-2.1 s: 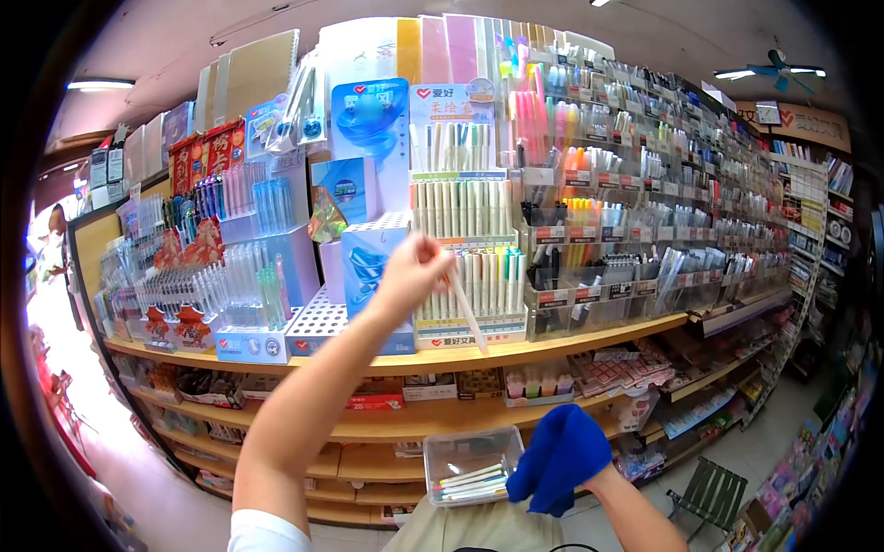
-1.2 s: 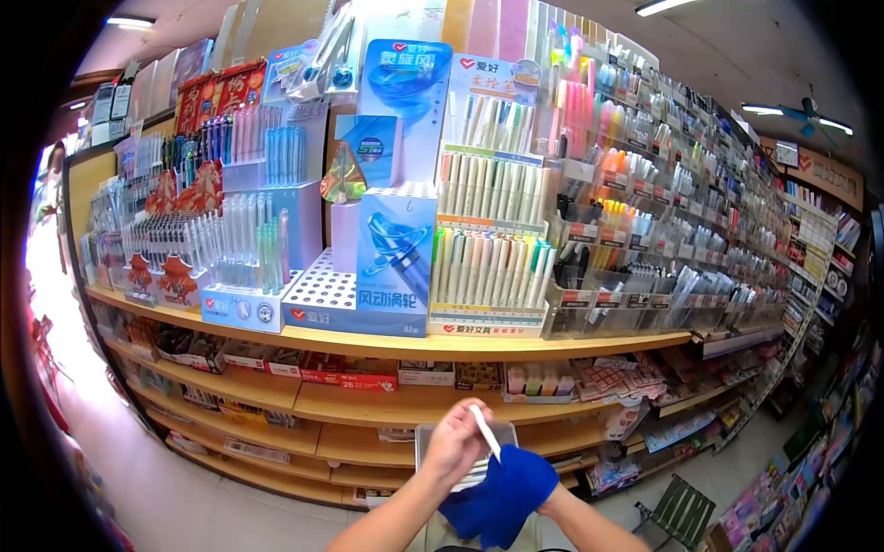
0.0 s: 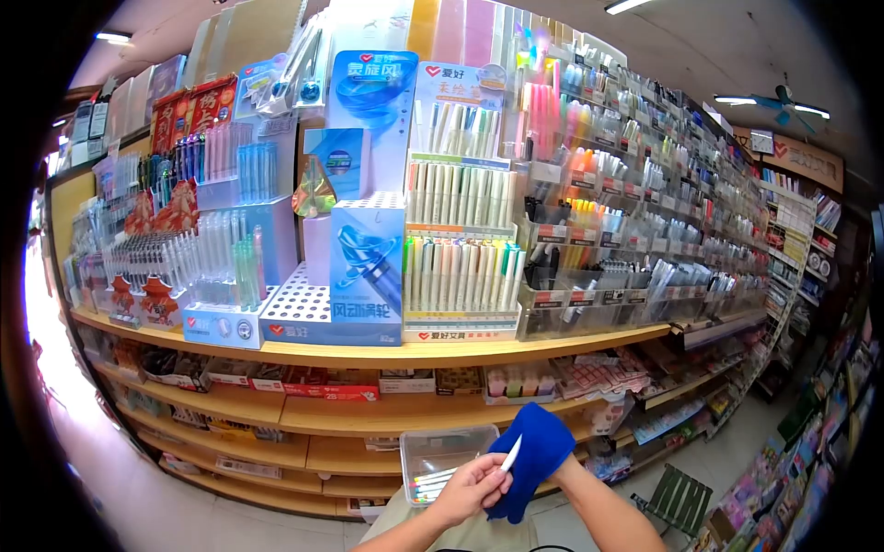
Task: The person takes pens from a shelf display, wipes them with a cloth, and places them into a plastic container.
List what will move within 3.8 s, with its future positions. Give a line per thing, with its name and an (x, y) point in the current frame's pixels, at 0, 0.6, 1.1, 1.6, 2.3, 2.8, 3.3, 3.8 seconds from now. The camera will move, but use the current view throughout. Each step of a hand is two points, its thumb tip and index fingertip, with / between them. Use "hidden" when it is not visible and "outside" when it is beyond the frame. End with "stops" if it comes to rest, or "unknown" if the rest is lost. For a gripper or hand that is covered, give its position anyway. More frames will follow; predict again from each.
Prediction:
blue cloth: (536, 453) (547, 453) (541, 457) (562, 456) (573, 463) (574, 463) (501, 463) (502, 483)
white pen with orange clip: (508, 458) (500, 475) (490, 471) (473, 449) hidden hidden hidden hidden
white pen with light green clip: hidden hidden hidden hidden hidden (437, 249) (500, 401) (484, 425)
left hand: (504, 470)/(515, 461) (496, 470)/(520, 468) (487, 463)/(514, 458) (466, 459)/(466, 450) (403, 253)/(409, 246) (426, 199)/(419, 195) (497, 391)/(498, 387) (479, 419)/(481, 408)
right hand: (504, 448)/(512, 438) (512, 446)/(527, 437) (514, 453)/(526, 444) (553, 431)/(559, 423) (589, 417)/(581, 422) (564, 430)/(561, 432) (484, 436)/(484, 430) (477, 470)/(478, 471)

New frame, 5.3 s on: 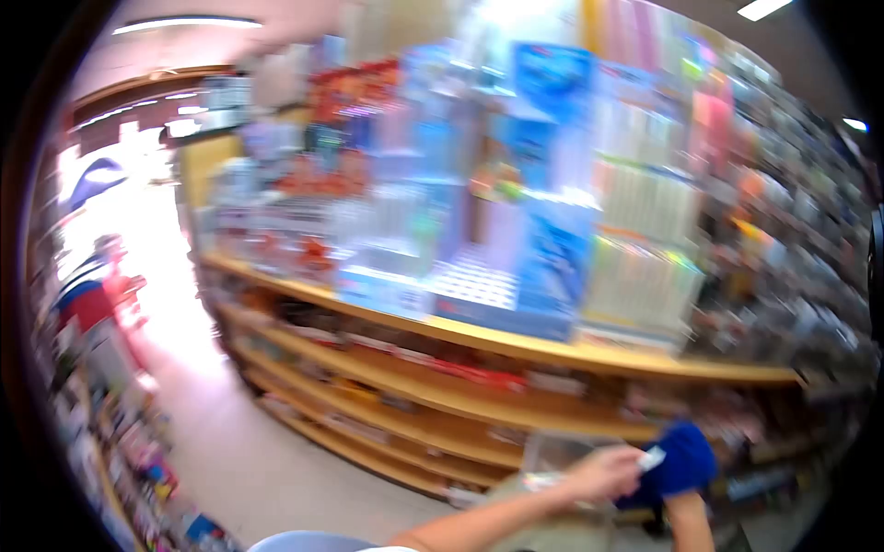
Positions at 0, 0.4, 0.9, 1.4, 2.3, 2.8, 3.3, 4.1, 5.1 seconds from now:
blue cloth: (677, 465) (670, 484) (705, 490) (684, 498) (670, 465) (660, 481) (647, 484) (644, 490) (669, 490)
white pen with light green clip: (649, 460) (647, 467) (581, 472) hidden hidden hidden hidden hidden hidden
white pen: hidden hidden hidden hidden hidden (614, 505) (619, 488) (661, 438) (597, 419)
left hand: (641, 467)/(650, 460) (639, 473)/(654, 459) (580, 469)/(591, 453) (599, 292)/(600, 282) (649, 472)/(652, 460) (625, 490)/(636, 487) (599, 467)/(612, 470) (634, 483)/(626, 476) (603, 396)/(602, 395)
right hand: (653, 451)/(659, 449) (680, 464)/(679, 458) (707, 469)/(712, 463) (680, 480)/(683, 476) (641, 463)/(651, 450) (635, 473)/(643, 470) (666, 452)/(657, 463) (645, 463)/(635, 477) (677, 465)/(673, 451)

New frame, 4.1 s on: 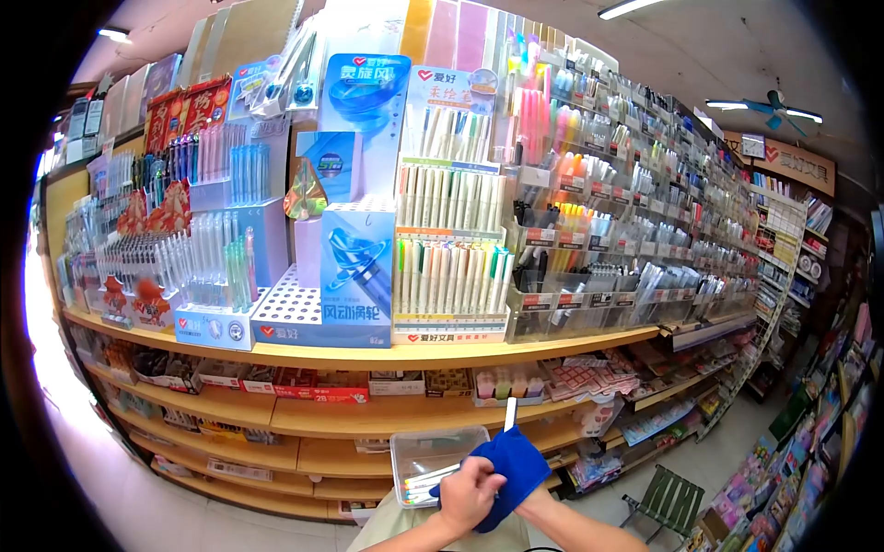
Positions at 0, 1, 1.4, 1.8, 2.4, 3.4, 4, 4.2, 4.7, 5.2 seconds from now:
blue cloth: (511, 472) (535, 467) (574, 460) (565, 467) (559, 447) (492, 409) (467, 408) (465, 423) (497, 430) (561, 424)
white pen: (508, 421) (435, 415) (462, 460) hidden hidden hidden hidden hidden hidden hidden
white pen with teal clip: hidden hidden hidden hidden (486, 298) (462, 423) (454, 395) (452, 386) (426, 402) (454, 459)
left hand: (496, 467)/(485, 463) (434, 393)/(433, 391) (465, 465)/(461, 456) (443, 300)/(441, 284) (474, 321)/(475, 303) (466, 407)/(470, 409) (445, 401)/(443, 397) (439, 388)/(444, 389) (406, 378)/(419, 382) (449, 485)/(438, 462)
right hand: (501, 446)/(496, 462) (532, 443)/(525, 431) (538, 454)/(544, 441) (528, 477)/(525, 469) (524, 440)/(526, 431) (468, 425)/(474, 414) (438, 410)/(439, 401) (437, 432)/(433, 412) (482, 447)/(476, 439) (544, 441)/(541, 433)

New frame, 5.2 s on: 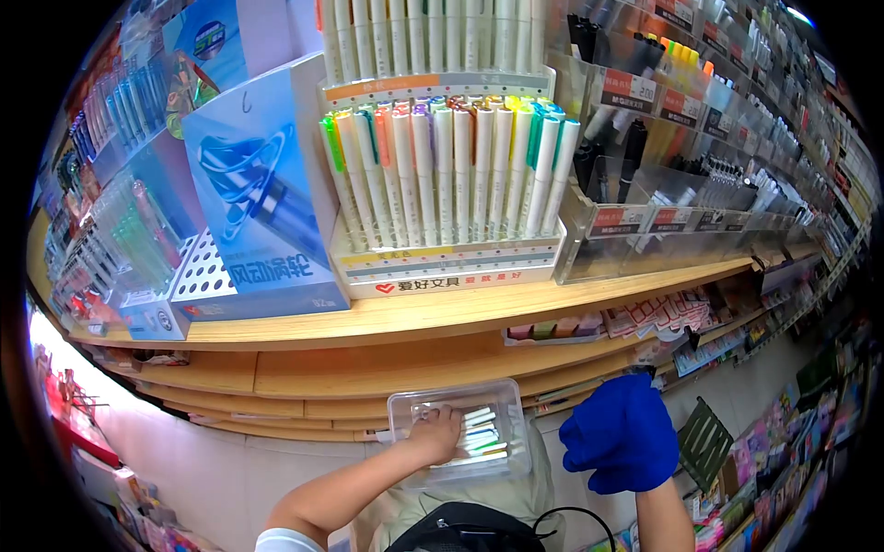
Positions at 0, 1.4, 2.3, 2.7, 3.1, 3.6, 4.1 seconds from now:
blue cloth: (622, 433) (533, 425) (561, 417) (546, 421) (575, 401) (579, 418) (590, 431)
white pen with teal clip: hidden (474, 442) (466, 442) (485, 429) (488, 443) (465, 429) (455, 446)
white pen with yellow clip: hidden (475, 465) (500, 433) (505, 443) (527, 432) (513, 422) hidden
left hand: (466, 453)/(454, 420) (493, 451)/(500, 447) (484, 441)/(500, 444) (502, 445)/(505, 445) (495, 459)/(514, 464) (476, 453)/(479, 449) (467, 394)/(461, 367)
right hand: (591, 456)/(590, 446) (500, 442)/(500, 428) (524, 420)/(525, 389) (506, 418)/(520, 391) (536, 416)/(544, 392) (537, 441)/(559, 420) (550, 437)/(559, 413)

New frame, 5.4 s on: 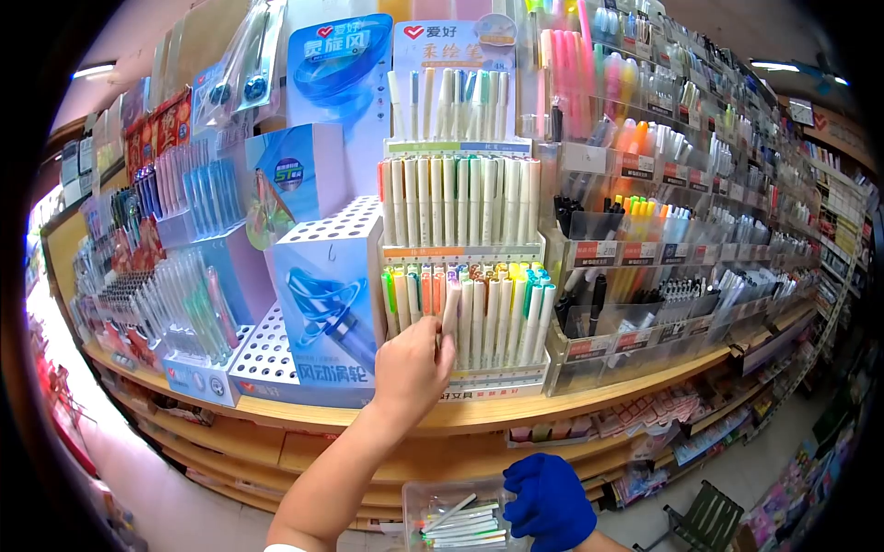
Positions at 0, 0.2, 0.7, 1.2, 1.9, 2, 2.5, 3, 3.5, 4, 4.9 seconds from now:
blue cloth: (548, 501) (552, 499) (559, 496) (547, 501) (519, 513) (519, 510) (524, 529) (523, 531) (533, 518) (541, 522) (531, 505)
white pen with pale pink clip: (450, 306) (453, 293) (530, 501) (513, 508) (513, 482) (508, 489) (480, 472) (467, 472) (456, 489) hidden hidden
white pen with bright green clip: (391, 306) (391, 306) (391, 306) (391, 306) (391, 306) (391, 306) (391, 306) (391, 306) (391, 306) (391, 306) (499, 467)
left hand: (442, 336)/(438, 333) (451, 323)/(451, 323) (527, 508)/(528, 504) (508, 507)/(523, 512) (483, 489)/(484, 489) (478, 474)/(480, 474) (465, 451)/(468, 453) (436, 441)/(447, 442) (449, 463)/(457, 465) (407, 346)/(407, 321) (510, 475)/(502, 464)
right hand: (509, 507)/(518, 483) (517, 496)/(522, 478) (520, 501)/(524, 478) (500, 513)/(507, 494) (489, 480)/(487, 486) (479, 485)/(482, 487) (495, 517)/(474, 523) (482, 530)/(473, 531) outside/(509, 546) (519, 549)/(500, 525) (479, 497)/(482, 465)

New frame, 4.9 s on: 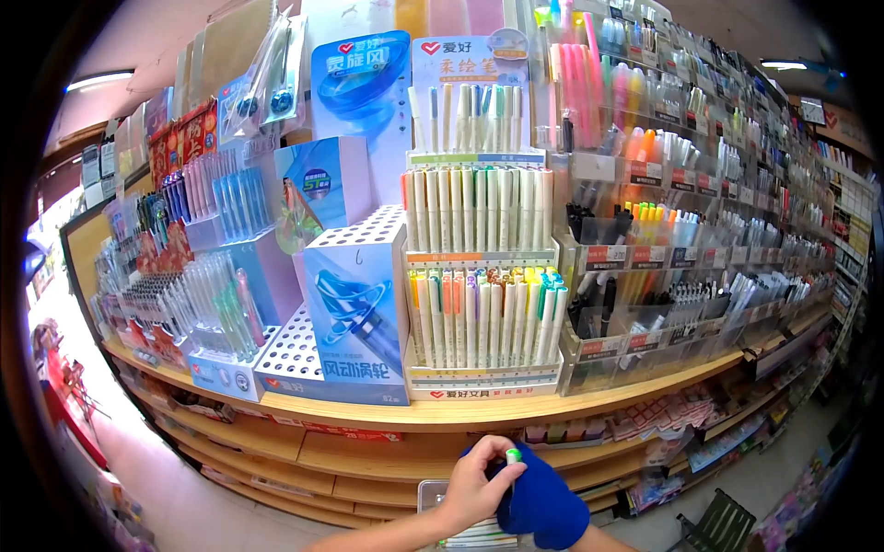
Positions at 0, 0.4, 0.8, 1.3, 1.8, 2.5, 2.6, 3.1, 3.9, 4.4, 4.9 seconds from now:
blue cloth: (541, 501) (527, 517) (526, 524) (543, 524) (545, 508) (554, 501) (550, 504) (552, 510) (550, 497) (524, 521) (532, 527)
white pen with bright green clip: (512, 462) (505, 479) (485, 474) (487, 484) (502, 525) hidden hidden hidden hidden hidden hidden
white pen with coral clip: hidden hidden hidden hidden (405, 213) (405, 213) (405, 213) (405, 201) (452, 380) (475, 479) (469, 483)
left hand: (522, 469)/(514, 459) (502, 473)/(510, 463) (463, 453)/(476, 441) (479, 471)/(490, 469) (505, 505)/(513, 511) (441, 406)/(442, 394) (425, 348)/(432, 331) (413, 268)/(413, 259) (433, 344)/(420, 340) (463, 456)/(462, 457) (449, 455)/(451, 465)
right hand: (492, 492)/(496, 461) (487, 544)/(497, 537) outside/(497, 544) (514, 535)/(515, 524) (506, 514)/(513, 489) (510, 530)/(512, 510) (509, 538)/(512, 513) (522, 547)/(525, 518) (511, 526)/(515, 495) outside/(495, 551) (496, 542)/(503, 531)

